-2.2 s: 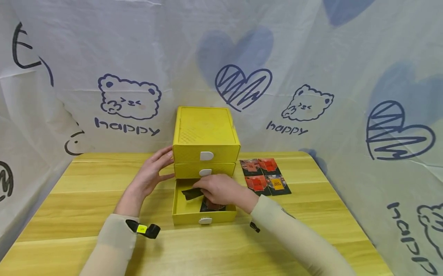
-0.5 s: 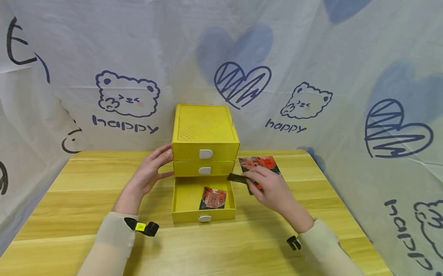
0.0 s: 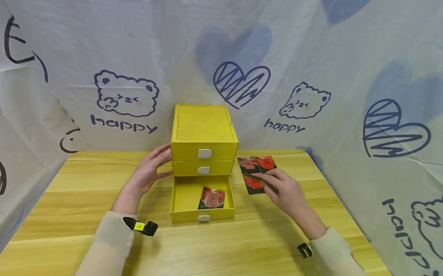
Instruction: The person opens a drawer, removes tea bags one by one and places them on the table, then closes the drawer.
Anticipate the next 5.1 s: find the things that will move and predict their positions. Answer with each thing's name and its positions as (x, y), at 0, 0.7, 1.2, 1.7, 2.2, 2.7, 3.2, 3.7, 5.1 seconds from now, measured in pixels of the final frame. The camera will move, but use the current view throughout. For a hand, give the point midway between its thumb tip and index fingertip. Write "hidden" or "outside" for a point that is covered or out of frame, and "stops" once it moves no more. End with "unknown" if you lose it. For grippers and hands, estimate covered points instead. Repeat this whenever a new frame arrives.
black tea bag with pale green label: (253, 176) (273, 183) (279, 190) (283, 196) (283, 200) (282, 201) (281, 200) (280, 200) hidden
right hand: (257, 178) (272, 184) (279, 192) (282, 197) (280, 201) (276, 203) (274, 203) (273, 203) (256, 186)

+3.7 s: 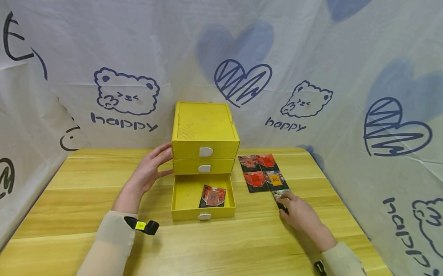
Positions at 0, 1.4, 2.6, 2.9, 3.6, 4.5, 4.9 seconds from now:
right hand: (274, 202) (257, 185) (216, 189) (212, 191) (209, 197) stops

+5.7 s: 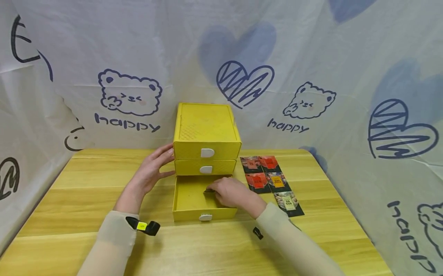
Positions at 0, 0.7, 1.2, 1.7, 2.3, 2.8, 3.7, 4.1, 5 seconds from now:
black tea bag with pinkish-red label: (210, 191) (211, 187) (216, 185) (224, 184) (241, 187) (250, 190) (261, 203) stops
right hand: (210, 188) (210, 185) (215, 181) (225, 180) (241, 183) (250, 187) (260, 199) (260, 200) (263, 201)

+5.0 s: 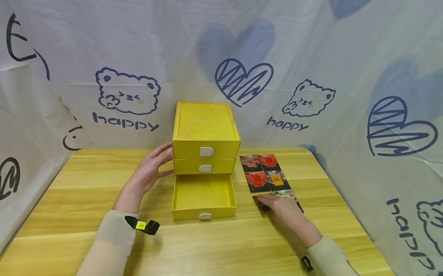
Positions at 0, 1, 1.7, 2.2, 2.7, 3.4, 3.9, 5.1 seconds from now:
right hand: (262, 199) (257, 203) (255, 204) (255, 202) (257, 189) (234, 191) (215, 203) (202, 215)

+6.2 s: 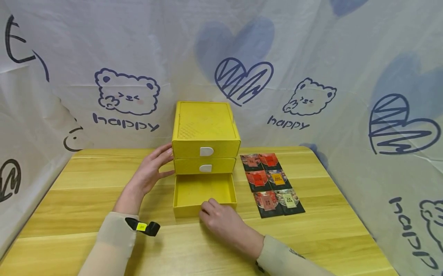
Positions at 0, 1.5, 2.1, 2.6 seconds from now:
yellow drawer with white handle: (204, 200) (204, 189) (203, 184) hidden
right hand: (203, 208) (202, 191) (202, 186) unknown

